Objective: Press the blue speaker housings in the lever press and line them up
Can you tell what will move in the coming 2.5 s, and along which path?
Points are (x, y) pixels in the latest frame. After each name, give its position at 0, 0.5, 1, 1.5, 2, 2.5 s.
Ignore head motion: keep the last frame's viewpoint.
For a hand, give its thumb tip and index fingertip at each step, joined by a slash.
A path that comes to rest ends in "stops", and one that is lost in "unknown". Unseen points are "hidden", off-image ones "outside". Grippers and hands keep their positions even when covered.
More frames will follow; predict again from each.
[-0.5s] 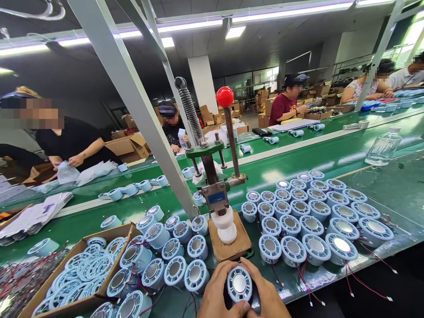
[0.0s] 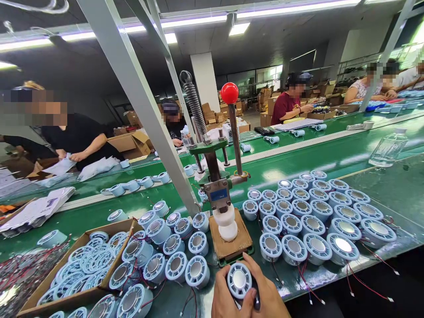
blue speaker housing: (239, 281) (238, 281) (212, 238) (226, 229) (225, 231) (229, 280)
blue slotted speaker cover: (239, 278) (238, 278) (212, 235) (218, 249) (223, 263) (229, 278)
right hand: (248, 298)/(241, 257) (252, 299)/(236, 265) (218, 81)/(209, 89) (220, 100)/(214, 109) unknown

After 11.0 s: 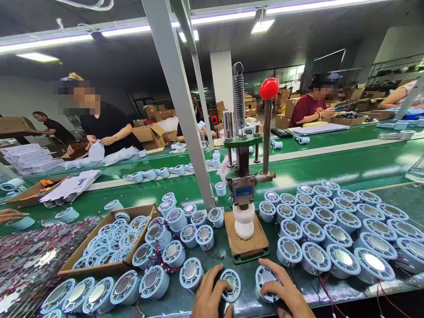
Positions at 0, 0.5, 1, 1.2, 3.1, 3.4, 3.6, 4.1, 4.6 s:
press lever with red knob: (268, 124) (268, 124) (268, 124) (268, 124) (284, 121) (294, 240) (309, 154) (267, 122) (267, 122)
blue speaker housing: (267, 283) (271, 287) (246, 283) (245, 282) (242, 222) (243, 227) (244, 228) (242, 225) (247, 249)
blue slotted speaker cover: hidden (230, 284) (246, 279) (245, 279) hidden hidden hidden hidden (247, 247)
right hand: (278, 307)/(261, 296) (277, 301)/(265, 277) (252, 290)/(246, 264) (253, 290)/(248, 264) (292, 84)/(267, 93) (302, 272)/(284, 257) (258, 143)/(247, 107) (244, 226)/(257, 201) (239, 256)/(243, 234)

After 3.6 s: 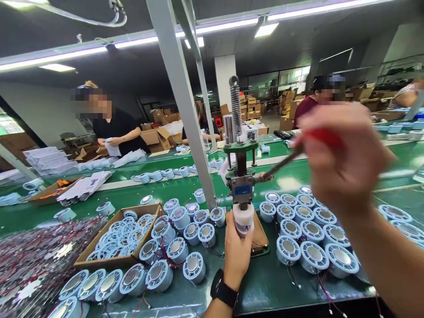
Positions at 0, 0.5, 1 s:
press lever with red knob: (295, 155) (260, 125) (260, 125)
blue speaker housing: (243, 225) (241, 223) (245, 245)
right hand: (252, 145)/(240, 113) (243, 223)/(257, 200) (238, 251)/(242, 231)

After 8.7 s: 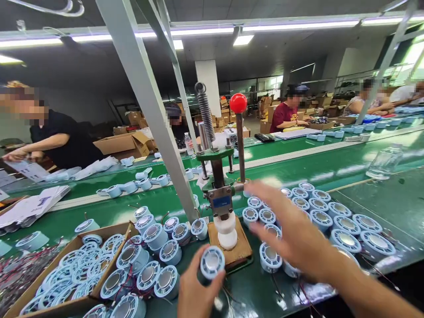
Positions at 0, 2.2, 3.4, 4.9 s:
blue speaker housing: (212, 264) (288, 229) hidden hidden
blue slotted speaker cover: (212, 261) (290, 227) hidden hidden
blue speaker housing: hidden (264, 182) (281, 189) (225, 298)
right hand: (256, 223)/(243, 194) (278, 225)/(287, 203) (283, 197)/(275, 188) (256, 296)/(230, 258)

